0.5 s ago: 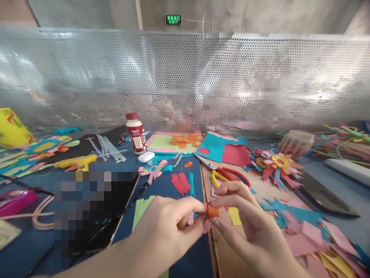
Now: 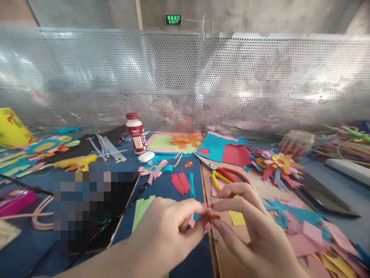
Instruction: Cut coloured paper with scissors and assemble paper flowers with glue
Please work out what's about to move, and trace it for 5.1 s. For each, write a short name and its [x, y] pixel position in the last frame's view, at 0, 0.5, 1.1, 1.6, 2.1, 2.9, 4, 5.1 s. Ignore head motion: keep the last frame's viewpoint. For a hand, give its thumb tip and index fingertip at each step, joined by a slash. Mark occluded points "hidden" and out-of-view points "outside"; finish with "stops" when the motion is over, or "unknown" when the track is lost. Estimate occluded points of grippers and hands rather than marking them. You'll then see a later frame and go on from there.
small orange paper piece: [214, 217] [214, 217] [213, 215] [211, 217] [210, 217] [210, 215] hidden [185, 166]
left hand: [201, 218]/[206, 221] [201, 219]/[206, 220] [205, 220]/[205, 224] [202, 218]/[205, 220] [201, 218]/[204, 220] [197, 216]/[201, 219] [118, 141]/[120, 145] [45, 141]/[47, 134]
right hand: [218, 220]/[214, 211] [218, 219]/[213, 213] [218, 215]/[213, 201] [220, 215]/[213, 215] [219, 213]/[213, 215] [212, 219]/[208, 205] [179, 164]/[178, 167] [191, 172]/[187, 171]

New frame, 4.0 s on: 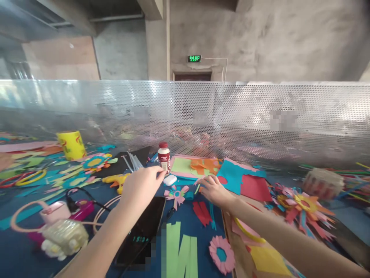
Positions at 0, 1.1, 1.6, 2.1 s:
yellow glue gun: [116, 181] [116, 181] [127, 179] [134, 118]
left hand: [163, 172]/[161, 173] [112, 164]/[112, 159] [131, 183]/[127, 181] [141, 130]/[122, 136]
right hand: [201, 191]/[200, 193] [218, 205]/[213, 203] [221, 205]/[219, 204] [214, 204]/[201, 214]

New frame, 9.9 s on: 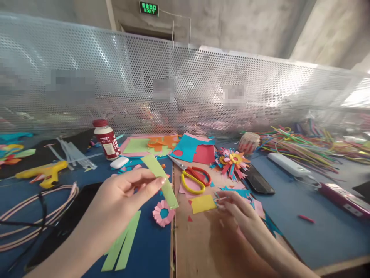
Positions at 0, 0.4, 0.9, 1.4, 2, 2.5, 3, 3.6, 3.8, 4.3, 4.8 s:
light green paper strip: [160, 180] [162, 163] [157, 166] [147, 161] [135, 153] [105, 144] [127, 158] [146, 183] [149, 182] [148, 178] [132, 166]
yellow paper rectangle: [203, 204] [203, 204] [203, 204] [203, 204] [188, 216] [223, 193] [207, 184] [184, 170] [175, 165] stops
pile of pink, blue and yellow paper scraps: [251, 210] [247, 213] [244, 204] [246, 223] [230, 221] stops
left hand: [162, 181]/[161, 180] [164, 165]/[164, 165] [159, 168]/[159, 169] [149, 163]/[150, 163] [139, 155]/[141, 154] [112, 147]/[114, 148] [131, 160]/[133, 162] [148, 178]/[153, 176] [146, 178]/[154, 174] [147, 177]/[150, 179] [133, 168]/[141, 165]
right hand: [224, 199]/[216, 194] [199, 236]/[180, 210] [214, 212]/[193, 197] [191, 206]/[187, 195] [181, 215]/[176, 216] [214, 190]/[215, 191] unknown

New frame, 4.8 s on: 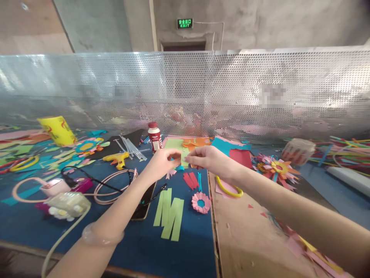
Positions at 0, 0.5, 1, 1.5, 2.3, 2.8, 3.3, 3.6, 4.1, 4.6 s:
light green paper strip: [184, 158] [196, 172] [197, 176] stops
left hand: [183, 161]/[187, 159] [195, 173]/[196, 174] [198, 174]/[198, 176] [197, 175]/[199, 175] [197, 175]/[200, 174] [198, 174]/[200, 175] [196, 173]/[200, 175] [196, 173]/[199, 174] [197, 171]/[200, 174] [200, 175]/[202, 173]
right hand: [184, 162]/[190, 166] [198, 174]/[201, 179] [198, 179]/[202, 184] [198, 180]/[201, 185] [199, 180]/[201, 184] [201, 180]/[203, 184] [201, 179]/[205, 180] [200, 179]/[201, 181] [200, 179]/[200, 183] [202, 181]/[203, 182]

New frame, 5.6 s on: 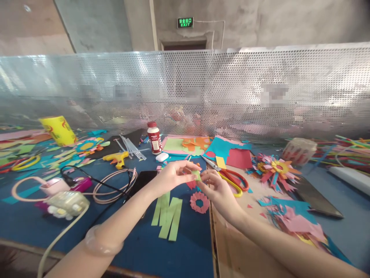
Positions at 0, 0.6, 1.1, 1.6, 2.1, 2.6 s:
light green paper strip: [197, 175] [185, 187] [187, 193] [187, 184] [193, 183] [193, 184]
left hand: [198, 176]/[200, 172] [185, 189]/[184, 184] [186, 195]/[183, 189] [187, 188]/[186, 182] [192, 185]/[194, 181] [194, 186]/[196, 185]
right hand: [198, 181]/[201, 186] [208, 173]/[204, 175] [212, 171]/[207, 173] [209, 174]/[205, 175] [199, 186]/[198, 187] [202, 186]/[200, 191]

